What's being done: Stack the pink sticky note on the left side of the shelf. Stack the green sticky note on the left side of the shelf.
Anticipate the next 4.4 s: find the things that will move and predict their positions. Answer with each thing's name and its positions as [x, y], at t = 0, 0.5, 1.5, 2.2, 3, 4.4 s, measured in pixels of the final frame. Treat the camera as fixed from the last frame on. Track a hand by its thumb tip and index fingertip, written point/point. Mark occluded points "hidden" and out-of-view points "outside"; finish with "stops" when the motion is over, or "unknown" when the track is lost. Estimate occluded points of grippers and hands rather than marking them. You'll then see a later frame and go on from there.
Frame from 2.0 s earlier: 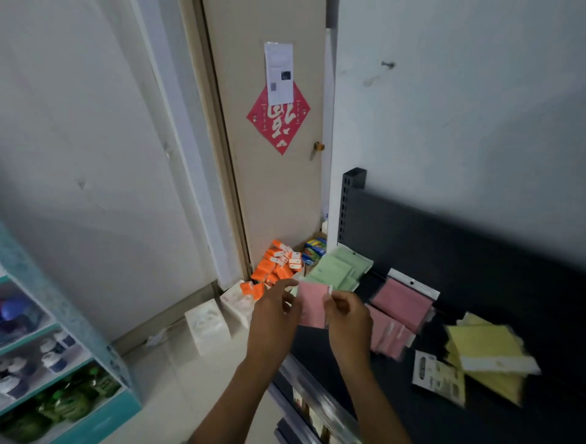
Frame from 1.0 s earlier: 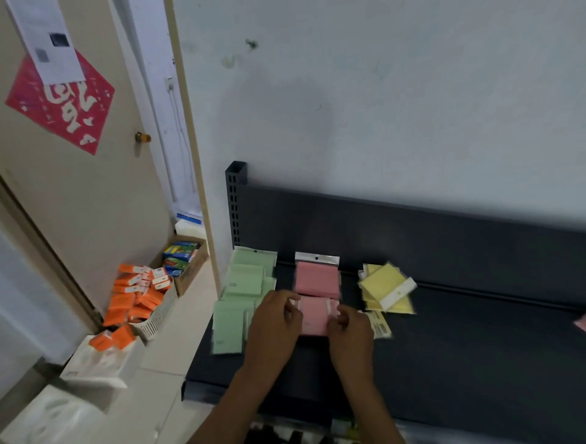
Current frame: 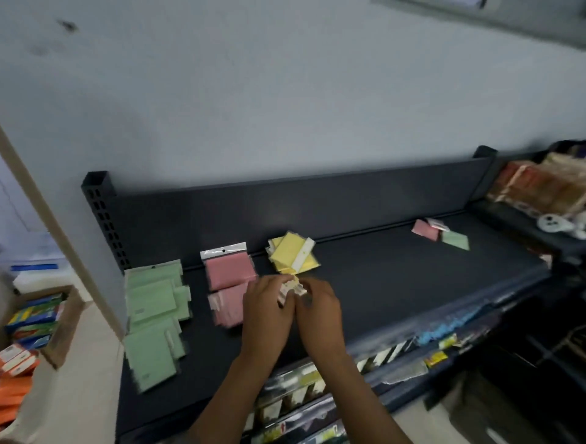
green sticky note pack: [455, 240] [455, 240] [455, 240] [455, 240] hidden [485, 219]
left hand: [291, 294]/[293, 278] [402, 290]/[404, 274] [536, 282]/[539, 268] [513, 241]/[516, 229] [469, 225]/[469, 215] [486, 209]/[481, 201]
right hand: [298, 293]/[296, 281] [410, 294]/[401, 287] [542, 286]/[529, 274] [517, 243]/[509, 243] [465, 238]/[462, 234] [497, 213]/[496, 211]

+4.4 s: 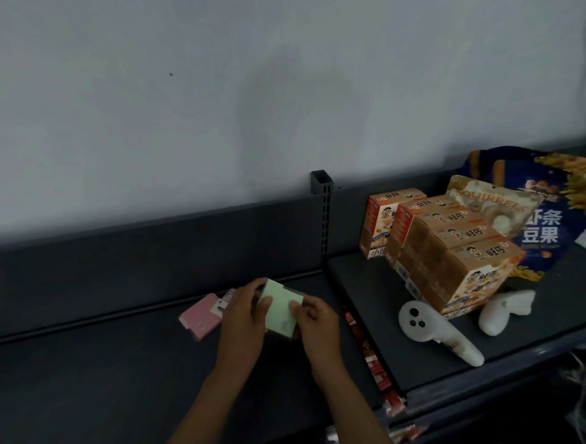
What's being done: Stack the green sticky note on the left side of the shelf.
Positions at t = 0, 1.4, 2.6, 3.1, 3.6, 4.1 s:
green sticky note pack: [282, 308] outside outside outside outside outside
left hand: [265, 296]/[265, 280] outside unknown
right hand: [294, 302]/[295, 296] outside outside outside outside outside

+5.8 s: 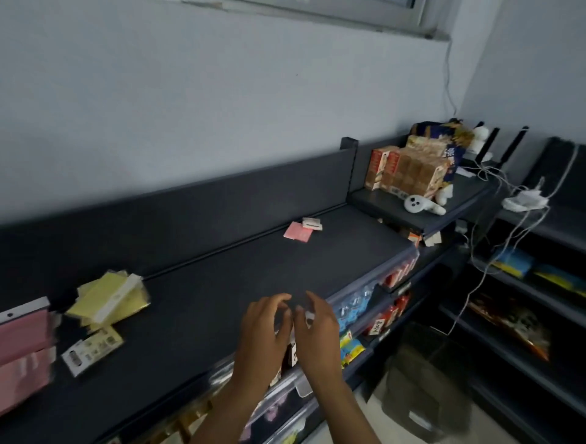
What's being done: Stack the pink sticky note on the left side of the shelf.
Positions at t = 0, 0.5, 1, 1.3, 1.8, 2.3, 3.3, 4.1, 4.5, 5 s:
pink sticky note pack: [298, 232] [298, 232] [298, 232] [298, 232] [297, 232] [297, 233] [320, 235] [212, 317] [116, 410] outside
left hand: [288, 312]/[291, 299] [369, 298]/[364, 284] [378, 247]/[378, 235] [365, 229]/[365, 218] [314, 222]/[313, 221] [310, 232]/[298, 223] [320, 227]/[311, 218] [215, 313]/[202, 303] [107, 424]/[72, 422] outside
right hand: [299, 304]/[306, 290] [371, 294]/[370, 284] [384, 247]/[381, 239] [370, 228]/[369, 223] [321, 224]/[313, 224] [312, 228]/[305, 223] [337, 215]/[336, 215] [233, 289]/[231, 285] [143, 373]/[134, 367] outside

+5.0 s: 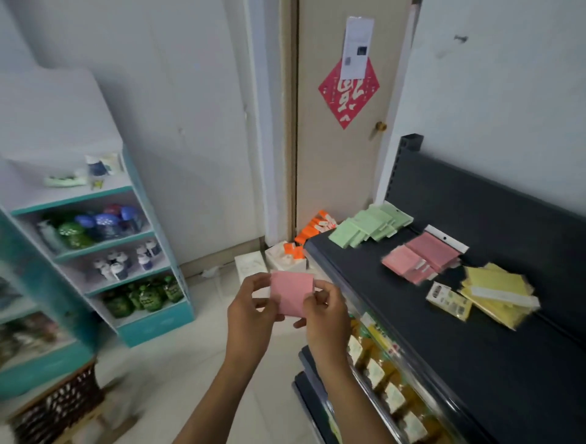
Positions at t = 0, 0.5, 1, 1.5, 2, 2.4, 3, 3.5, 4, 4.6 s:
pink sticky note pack: [292, 293] [267, 256] [261, 220] [364, 220] [412, 254] stops
left hand: [277, 296]/[269, 273] [250, 260]/[251, 240] [242, 223]/[245, 202] [346, 208]/[350, 195] [390, 242]/[405, 228] [392, 246]/[397, 235] [412, 288]/[425, 285] outside outside unknown
right hand: [308, 294]/[313, 281] [280, 254]/[281, 244] [271, 219]/[274, 211] [374, 220]/[375, 212] [415, 257]/[431, 249] [419, 262]/[427, 253] [430, 316]/[446, 307] outside outside unknown

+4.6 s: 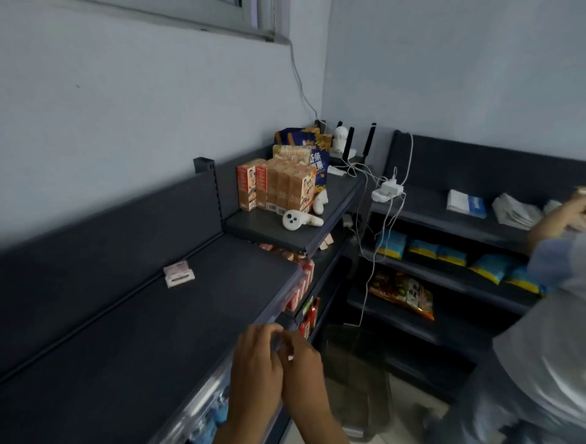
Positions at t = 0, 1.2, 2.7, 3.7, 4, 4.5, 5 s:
small pink sticky note pack: [179, 273] [179, 273] [217, 273] [175, 325] [123, 407] outside hidden
left hand: [271, 344]/[285, 328] [224, 257]/[219, 244] [222, 260]/[206, 251] [182, 326]/[173, 322] [123, 419]/[110, 412] outside unknown
right hand: [280, 345]/[271, 339] [240, 253]/[233, 248] [236, 258]/[232, 253] [192, 307]/[191, 300] [138, 384]/[136, 378] outside unknown

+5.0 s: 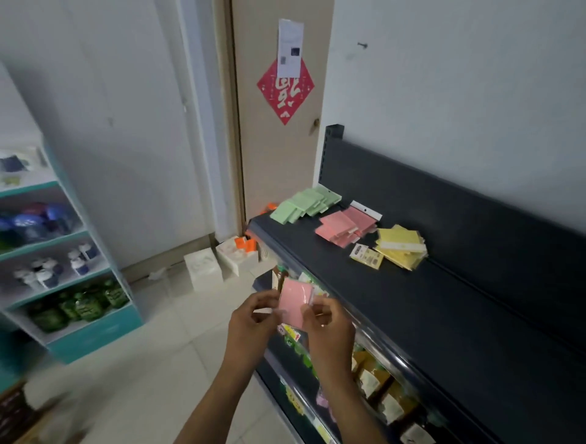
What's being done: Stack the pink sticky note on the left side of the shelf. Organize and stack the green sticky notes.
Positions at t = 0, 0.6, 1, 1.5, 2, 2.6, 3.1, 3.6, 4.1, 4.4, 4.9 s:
green sticky note pack: [303, 200] [303, 200] [303, 200] [303, 200] [303, 200] [303, 200] [301, 199] [277, 191] [286, 184] [292, 180] [314, 187]
small pink sticky note pack: [296, 303] [268, 256] [276, 218] [334, 209] [343, 216] stops
left hand: [282, 310]/[280, 294] [253, 260]/[254, 249] [262, 222]/[265, 211] [317, 212]/[324, 198] [324, 214]/[334, 205] [289, 190]/[294, 183] [293, 195]/[295, 191] [273, 184]/[276, 184] [283, 178]/[284, 175] [288, 174]/[290, 173] [313, 178]/[313, 180]
right hand: [305, 306]/[311, 300] [274, 255]/[278, 251] [281, 217]/[285, 213] [339, 207]/[344, 205] [347, 218]/[349, 212] [313, 201]/[314, 195] [300, 198]/[315, 198] [297, 199]/[305, 198] [303, 196]/[319, 198] [302, 202]/[315, 203] [304, 197]/[324, 197]

